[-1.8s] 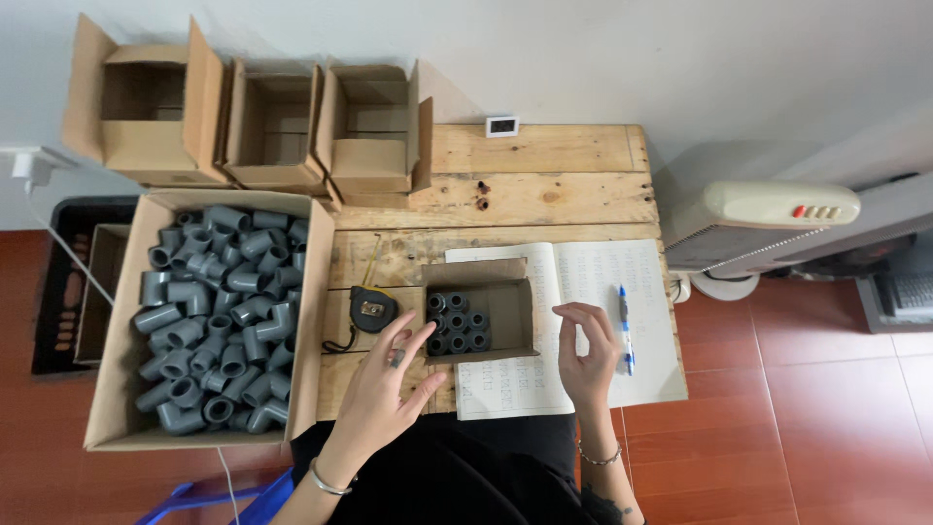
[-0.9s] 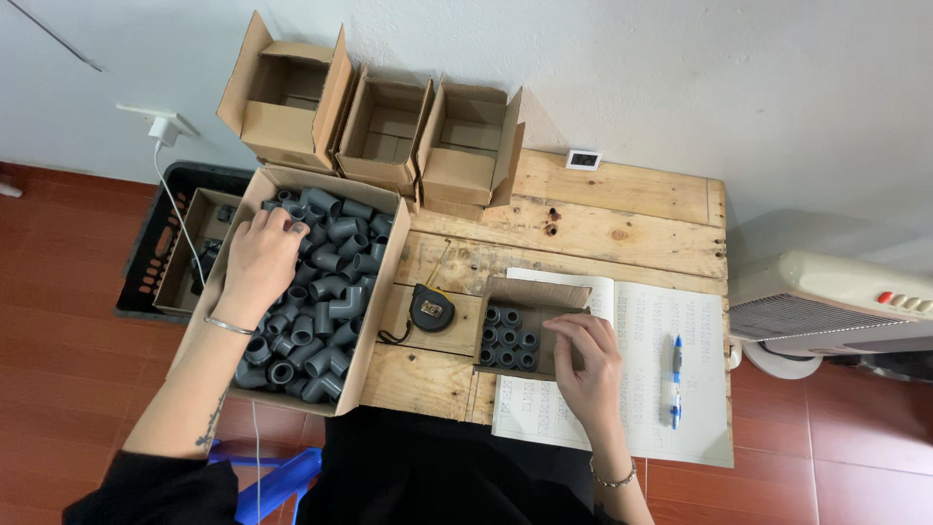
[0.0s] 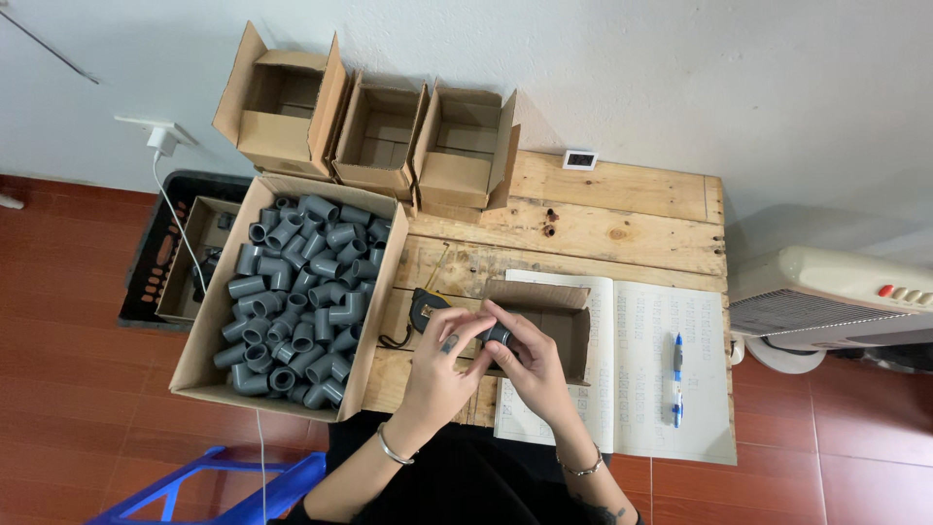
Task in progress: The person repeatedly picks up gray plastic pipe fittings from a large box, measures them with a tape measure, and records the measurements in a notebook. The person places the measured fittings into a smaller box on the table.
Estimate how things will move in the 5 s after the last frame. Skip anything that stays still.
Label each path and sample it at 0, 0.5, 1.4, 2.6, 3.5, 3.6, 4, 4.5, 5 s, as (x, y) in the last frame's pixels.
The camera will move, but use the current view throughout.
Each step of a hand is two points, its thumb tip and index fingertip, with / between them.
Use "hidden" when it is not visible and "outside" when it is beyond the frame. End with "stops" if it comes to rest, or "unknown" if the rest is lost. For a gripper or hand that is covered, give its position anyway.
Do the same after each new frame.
black and yellow tape measure: (427, 309) (437, 312) (505, 389) (511, 389) (508, 390) (508, 390) (516, 392) stops
gray plastic elbow fitting: (496, 334) (538, 309) stops
left hand: (491, 342)/(492, 317) (459, 332)/(443, 289) (518, 420)/(518, 346) (524, 421)/(523, 354) (521, 423)/(520, 353) (521, 423)/(519, 351) (527, 425)/(526, 351) stops
right hand: (489, 344)/(486, 303) (532, 315)/(529, 290) (533, 319)/(525, 292) (536, 326)/(529, 298) (532, 322)/(529, 296) (531, 318)/(530, 296) (543, 319)/(535, 304) stops

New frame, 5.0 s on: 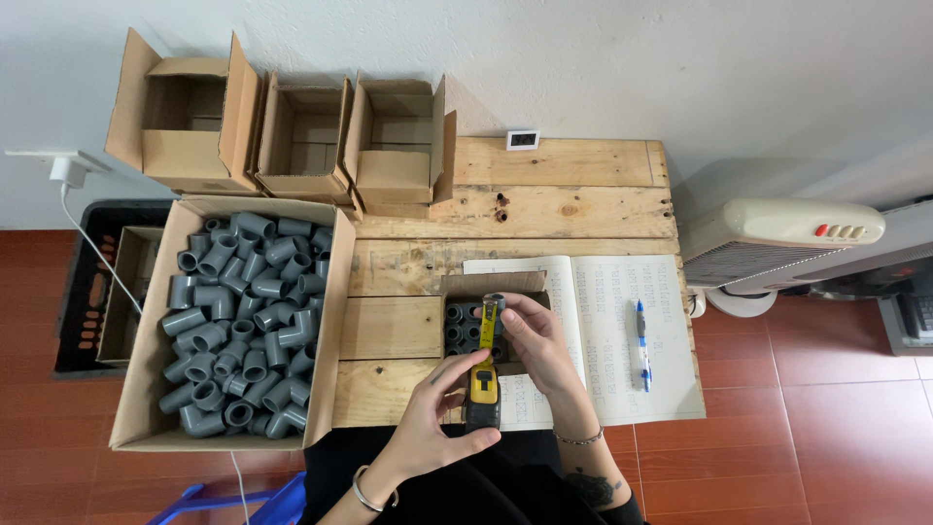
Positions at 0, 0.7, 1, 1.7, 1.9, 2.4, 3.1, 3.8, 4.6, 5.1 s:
black and yellow tape measure: (483, 398) (485, 403) (485, 402) (488, 402) (487, 401) (443, 374) (443, 367) (444, 369) (438, 365) (413, 339)
left hand: (498, 428)/(492, 352) (500, 438)/(495, 357) (501, 438)/(499, 359) (502, 437)/(501, 359) (502, 438)/(501, 360) (459, 407)/(463, 328) (449, 417)/(458, 321) (453, 412)/(463, 319) (445, 403)/(460, 318) (422, 364)/(435, 311)
right hand: (505, 314)/(490, 302) (522, 301)/(504, 297) (523, 302)/(500, 300) (523, 301)/(499, 301) (524, 301)/(500, 301) (513, 311)/(510, 294) (491, 306)/(499, 285) (487, 307)/(492, 291) (493, 305)/(497, 287) (512, 293)/(498, 271)

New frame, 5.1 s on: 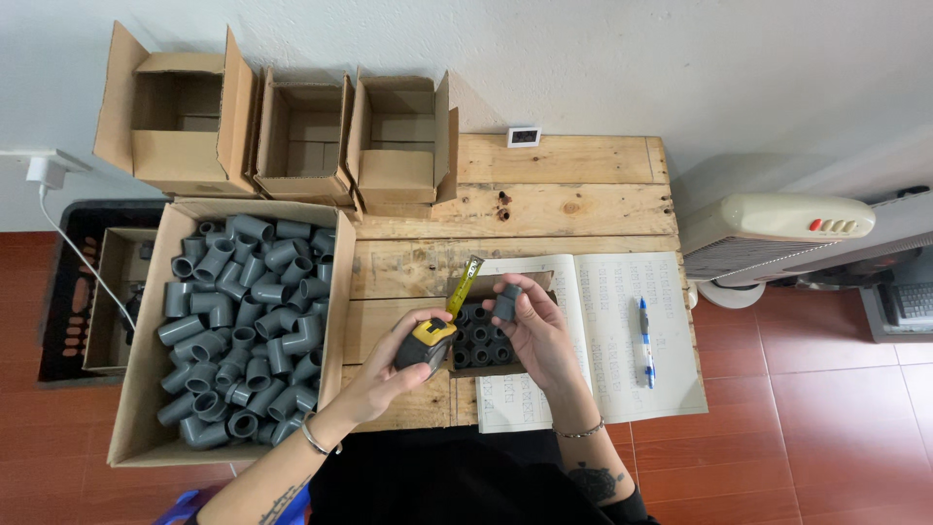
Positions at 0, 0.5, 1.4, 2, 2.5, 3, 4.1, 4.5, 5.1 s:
black and yellow tape measure: (426, 346) (447, 365) (449, 359) (449, 361) (448, 360) (429, 333) hidden hidden hidden
left hand: (436, 371)/(446, 317) (460, 407)/(465, 326) (458, 401)/(467, 324) (463, 404)/(470, 319) (463, 403)/(469, 319) (448, 374)/(446, 304) (474, 363)/(461, 290) (471, 385)/(466, 298) (471, 388)/(464, 298)
right hand: (521, 295)/(506, 273) (491, 314)/(502, 278) (503, 307)/(516, 271) (503, 306)/(515, 274) (503, 307)/(516, 274) (508, 302)/(519, 267) (511, 321)/(519, 296) (513, 318)/(506, 303) (509, 320)/(499, 304)

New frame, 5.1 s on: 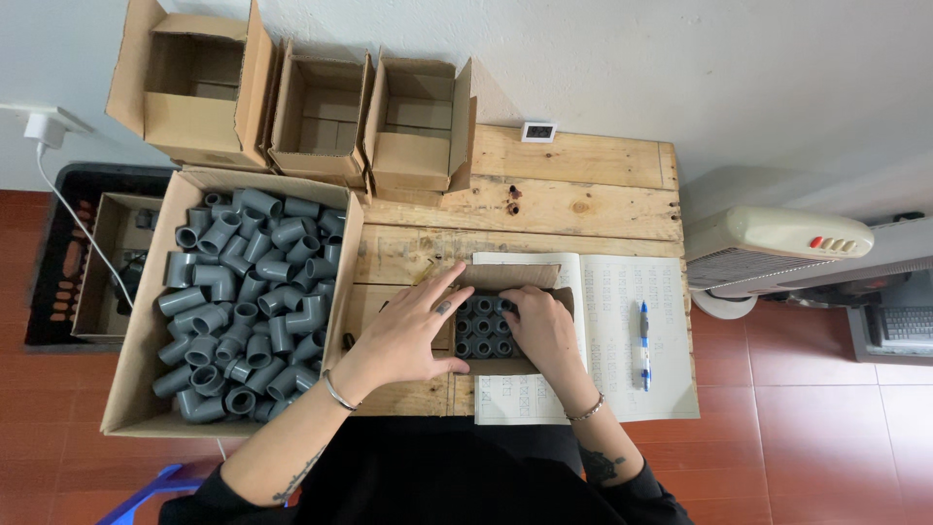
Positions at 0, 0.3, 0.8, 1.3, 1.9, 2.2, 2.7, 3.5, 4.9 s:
blue and white pen: (644, 344) (644, 344) (644, 344) (677, 361) (744, 375) (735, 371) (733, 381) (648, 336) (631, 333)
left hand: (474, 380)/(471, 290) (476, 381)/(471, 291) (476, 379)/(479, 292) (475, 376)/(481, 290) (474, 372)/(483, 285) (474, 371)/(481, 286) (475, 374)/(481, 287) (474, 374)/(480, 289) (252, 312)/(241, 299)
right hand: (512, 315)/(502, 299) (514, 313)/(503, 298) (640, 317)/(639, 304) (661, 345)/(654, 322) (697, 355)/(691, 356) (688, 354)/(683, 356) (693, 351)/(692, 349) (666, 330)/(652, 310) (511, 307)/(495, 300)

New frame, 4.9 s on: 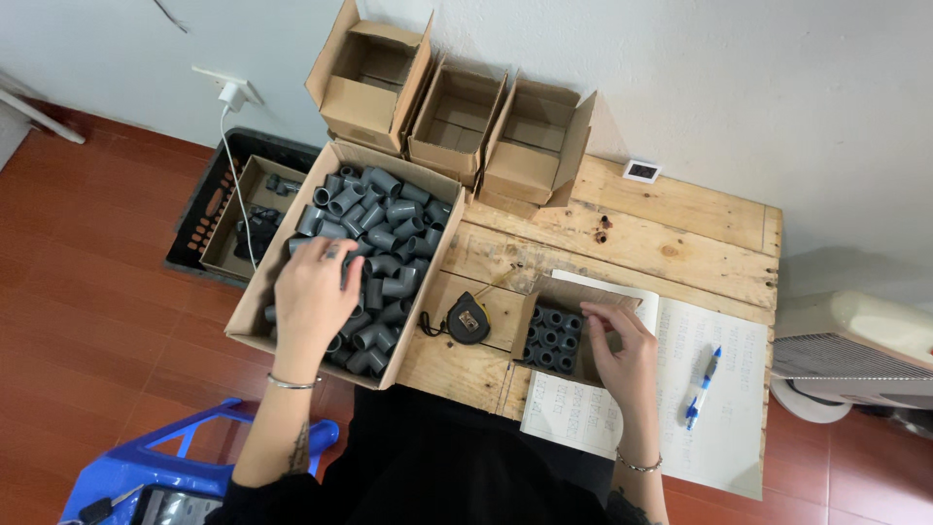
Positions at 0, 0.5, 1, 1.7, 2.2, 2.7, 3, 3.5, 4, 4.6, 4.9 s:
black and yellow tape measure: (468, 321) (468, 321) (468, 321) (478, 321) (527, 312) (517, 340) stops
gray plastic elbow fitting: (350, 249) (355, 247) (552, 320) (582, 305) (589, 300) stops
left hand: (365, 266)/(360, 252) (371, 260)/(363, 242) (531, 328)/(546, 309) (487, 341)/(486, 312) (536, 337)/(558, 273) (520, 363)/(555, 309) stops
right hand: (593, 319)/(580, 308) (583, 325)/(570, 313) (543, 319)/(539, 293) (569, 311)/(581, 289) (575, 307)/(593, 285) (586, 306)/(608, 286) (585, 306)/(604, 285) (584, 303)/(602, 287) (584, 302)/(604, 285) (591, 306)/(605, 278) (593, 305)/(604, 279)

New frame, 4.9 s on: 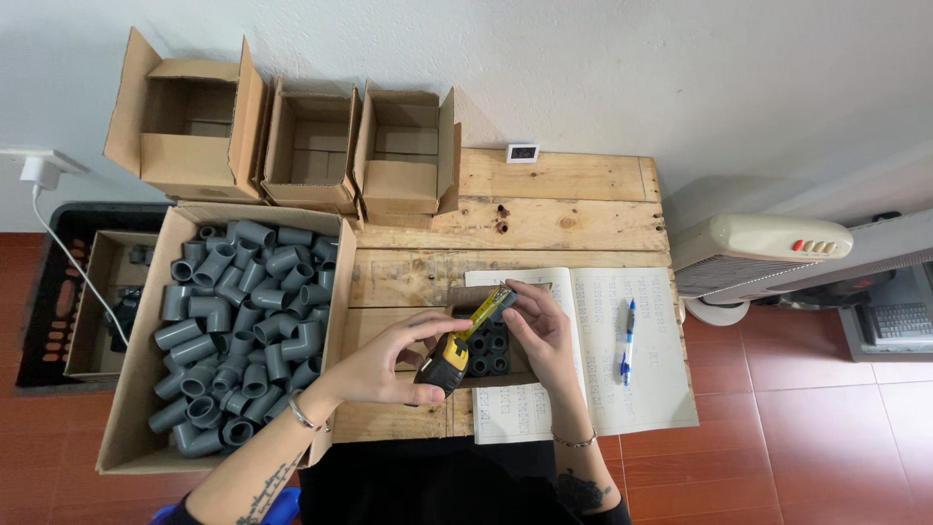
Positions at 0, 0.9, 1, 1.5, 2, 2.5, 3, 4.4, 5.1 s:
left hand: (448, 401)/(468, 324) (449, 405)/(468, 325) (449, 405)/(468, 325) (446, 408)/(467, 326) (447, 416)/(472, 332) (448, 414)/(471, 330) (448, 414)/(472, 328) (456, 423)/(473, 323) (453, 422)/(473, 321)
right hand: (505, 309)/(509, 279) (507, 311)/(509, 280) (507, 311)/(509, 280) (525, 309)/(514, 283) (526, 302)/(503, 281) (525, 302)/(503, 281) (524, 303)/(504, 281) (496, 314)/(514, 293) (496, 315)/(512, 295)

